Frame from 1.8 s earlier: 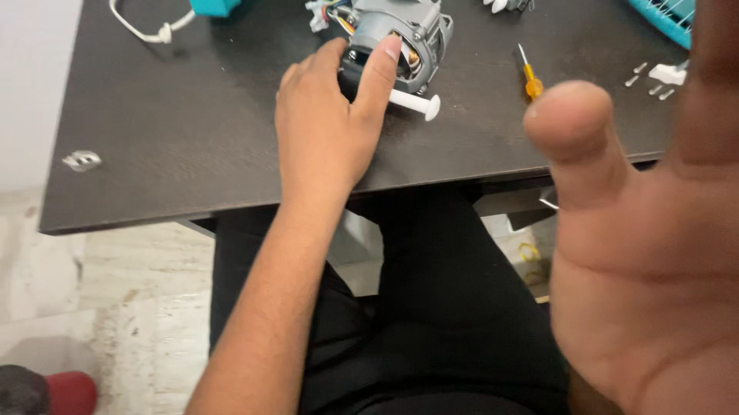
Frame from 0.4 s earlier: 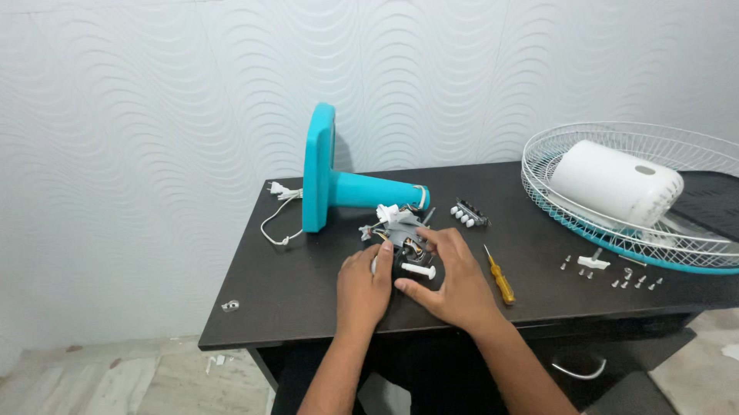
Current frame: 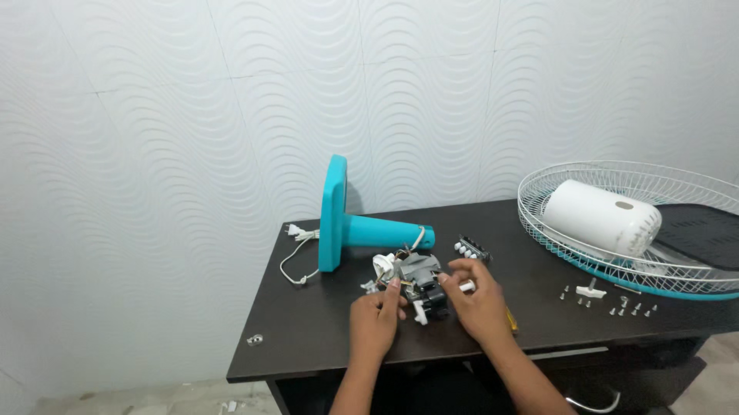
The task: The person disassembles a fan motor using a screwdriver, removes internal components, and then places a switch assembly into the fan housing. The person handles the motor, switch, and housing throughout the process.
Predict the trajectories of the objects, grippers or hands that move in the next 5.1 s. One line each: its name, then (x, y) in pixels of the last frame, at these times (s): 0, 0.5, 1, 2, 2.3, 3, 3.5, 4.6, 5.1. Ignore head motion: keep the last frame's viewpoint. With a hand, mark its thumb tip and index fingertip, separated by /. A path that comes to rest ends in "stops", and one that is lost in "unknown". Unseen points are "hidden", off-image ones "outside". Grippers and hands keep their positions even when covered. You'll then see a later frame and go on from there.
grey metal fan motor: (420, 280) (420, 271) (422, 267) (425, 269) (423, 268) (442, 282) (411, 273) (417, 277) (418, 278)
white plastic neck bracket: (383, 264) (383, 264) (385, 279) (383, 283) (380, 281) (448, 231) (470, 250) (477, 261) (479, 275)
left hand: (398, 280)/(403, 304) (385, 274)/(365, 268) (377, 280)/(353, 260) (377, 284)/(375, 287) (371, 274)/(371, 283) (441, 227)/(431, 235) (478, 275)/(469, 256) (400, 271)/(381, 257) (391, 283)/(388, 278)
right hand: (441, 277)/(453, 266) (417, 304)/(439, 255) (439, 272)/(459, 245) (428, 275)/(446, 255) (432, 276)/(444, 257) (429, 286)/(455, 265) (440, 287)/(447, 276) (460, 270)/(506, 242) (467, 270)/(477, 257)

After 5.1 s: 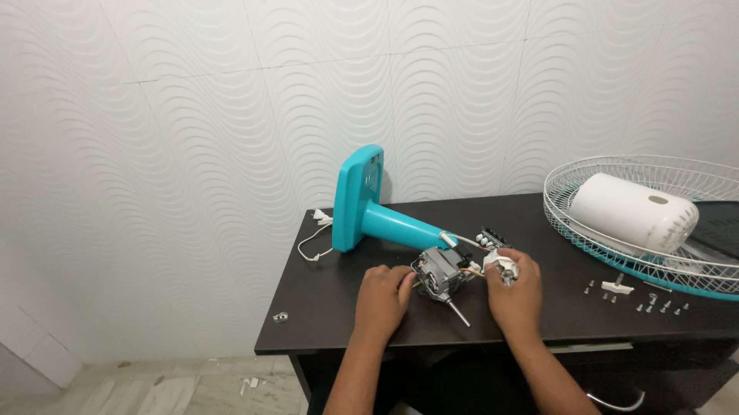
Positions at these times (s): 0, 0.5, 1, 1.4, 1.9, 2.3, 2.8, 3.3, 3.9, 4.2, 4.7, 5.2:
white plastic neck bracket: (500, 267) (488, 267) (476, 267) stops
left hand: (411, 275)/(409, 270) (390, 272)/(383, 271) (405, 277)/(397, 294) (406, 281)/(399, 261) (427, 278)/(413, 249) (435, 260)/(436, 243) (437, 278)/(430, 252) (433, 273)/(423, 249) (427, 259)/(400, 253) (425, 259)/(396, 254) stops
right hand: (489, 264)/(501, 252) (495, 268)/(489, 260) (465, 301)/(472, 307) (462, 323)/(467, 327) (478, 321)/(482, 329) (480, 293)/(479, 313) (482, 296)/(486, 295) (420, 347)/(430, 312) (436, 321)/(440, 320) (442, 315)/(450, 320) (471, 290)/(456, 323) (450, 331)/(447, 315)

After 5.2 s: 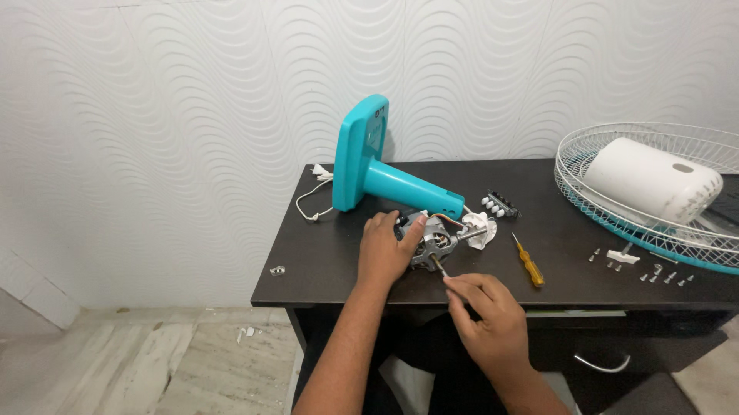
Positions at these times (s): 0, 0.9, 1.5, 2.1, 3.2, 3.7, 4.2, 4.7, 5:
right hand: (450, 294)/(449, 278) (441, 302)/(450, 296) (452, 294)/(438, 313) (444, 315)/(459, 304) (457, 309)/(451, 309) (450, 301)/(453, 308) (439, 316)/(438, 314) (447, 306)/(454, 305) (457, 298)/(444, 317)

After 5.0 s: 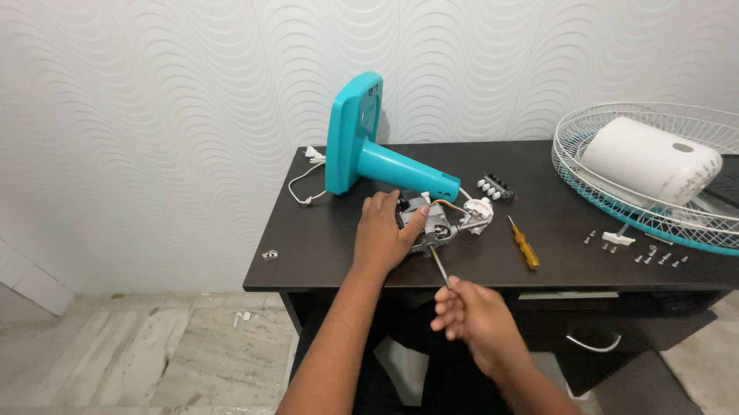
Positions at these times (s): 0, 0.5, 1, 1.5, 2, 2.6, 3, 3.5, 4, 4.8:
white plastic neck bracket: (478, 213) (478, 213) (478, 213) (478, 213) (478, 213) (475, 219) (473, 209) (489, 201) (485, 206) (503, 221)
yellow-handled screwdriver: (524, 247) (524, 247) (524, 247) (527, 239) (520, 237) (511, 202) (496, 208) (530, 195) (524, 200) (565, 204)
left hand: (426, 212)/(396, 195) (427, 211)/(396, 194) (424, 210)/(396, 194) (423, 211)/(396, 196) (423, 213)/(393, 196) (413, 211)/(384, 203) (409, 209)/(383, 201) (409, 207)/(384, 203) (409, 208)/(388, 202) (408, 206)/(385, 194)
right hand: (455, 281)/(442, 299) (420, 310)/(432, 337) (514, 242)/(537, 226) (513, 246)/(533, 232) (522, 249)/(531, 243) (496, 213)/(494, 197) (478, 219)/(478, 205) (504, 198)/(496, 192) (500, 204)/(496, 193) (540, 203)/(555, 195)

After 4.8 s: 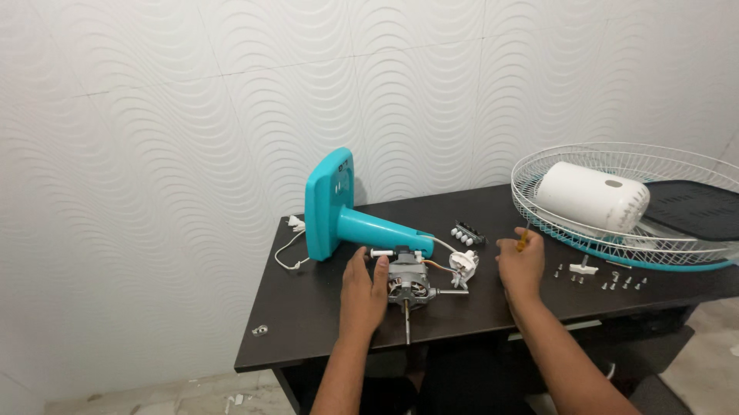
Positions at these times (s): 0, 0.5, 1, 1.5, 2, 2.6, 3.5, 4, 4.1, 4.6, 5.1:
grey metal fan motor: (406, 279) (414, 279) (417, 281) (424, 281) (438, 277) (466, 224) stops
teal fan base housing: (343, 219) (343, 219) (343, 219) (343, 219) (343, 219) (338, 209) (337, 232) stops
yellow-handled screwdriver: (523, 240) (522, 235) (509, 239) (494, 243) stops
black switch assembly with white buttons: (468, 234) (468, 234) (468, 234) (468, 234) (468, 234) (464, 219) (461, 249) (438, 321) (443, 318) (470, 267) (480, 266)
left hand: (383, 259)/(362, 249) (385, 259)/(368, 253) (387, 266)/(369, 255) (388, 271)/(374, 253) (404, 279)/(386, 250) (340, 227)/(305, 206) (332, 278)/(320, 266) (330, 285)/(316, 263) (330, 286)/(318, 268) (338, 284)/(332, 274) (375, 278)/(364, 283)
right hand: (503, 241)/(515, 231) (508, 254)/(509, 237) (485, 240)/(483, 238) (445, 306)/(445, 273) (457, 308)/(456, 292) (463, 225)/(465, 213) (471, 238)/(464, 229) (437, 312)/(444, 260) (442, 307)/(446, 258) (479, 261)/(494, 220) (483, 261)/(482, 248)

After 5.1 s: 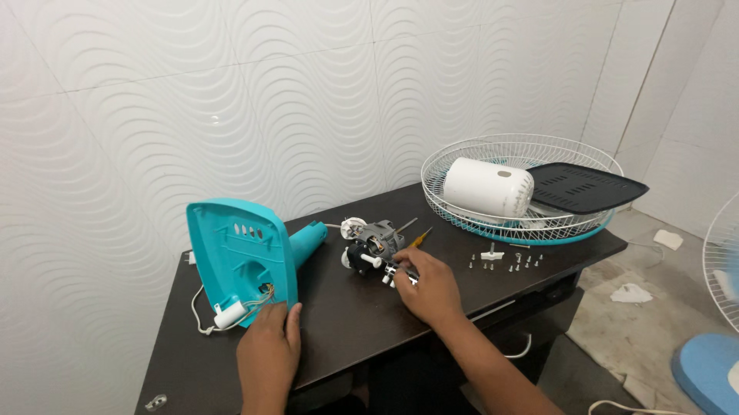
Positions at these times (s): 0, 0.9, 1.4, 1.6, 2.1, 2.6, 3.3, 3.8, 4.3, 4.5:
teal fan base housing: (248, 263) (269, 267) (312, 283) (315, 284) (310, 281) (315, 285) (326, 282) (318, 282) stops
black switch assembly with white buttons: (400, 274) (412, 264) (426, 257) (419, 257) (411, 276) (304, 270) (309, 253) (304, 249) stops
left hand: (297, 308)/(287, 315) (216, 287)/(160, 284) (272, 306)/(266, 311) (284, 313)/(276, 319) (270, 303)/(245, 292) (272, 266)/(245, 252) (299, 262)/(285, 247) (291, 258)/(284, 254) stops
right hand: (401, 270)/(399, 257) (406, 266)/(415, 249) (430, 249)/(443, 231) (428, 250)/(436, 235) (427, 286)/(426, 265) (321, 283)/(329, 257) (329, 264)/(342, 241) (339, 246)/(344, 240) (336, 246)/(341, 246) (342, 245)/(361, 233)

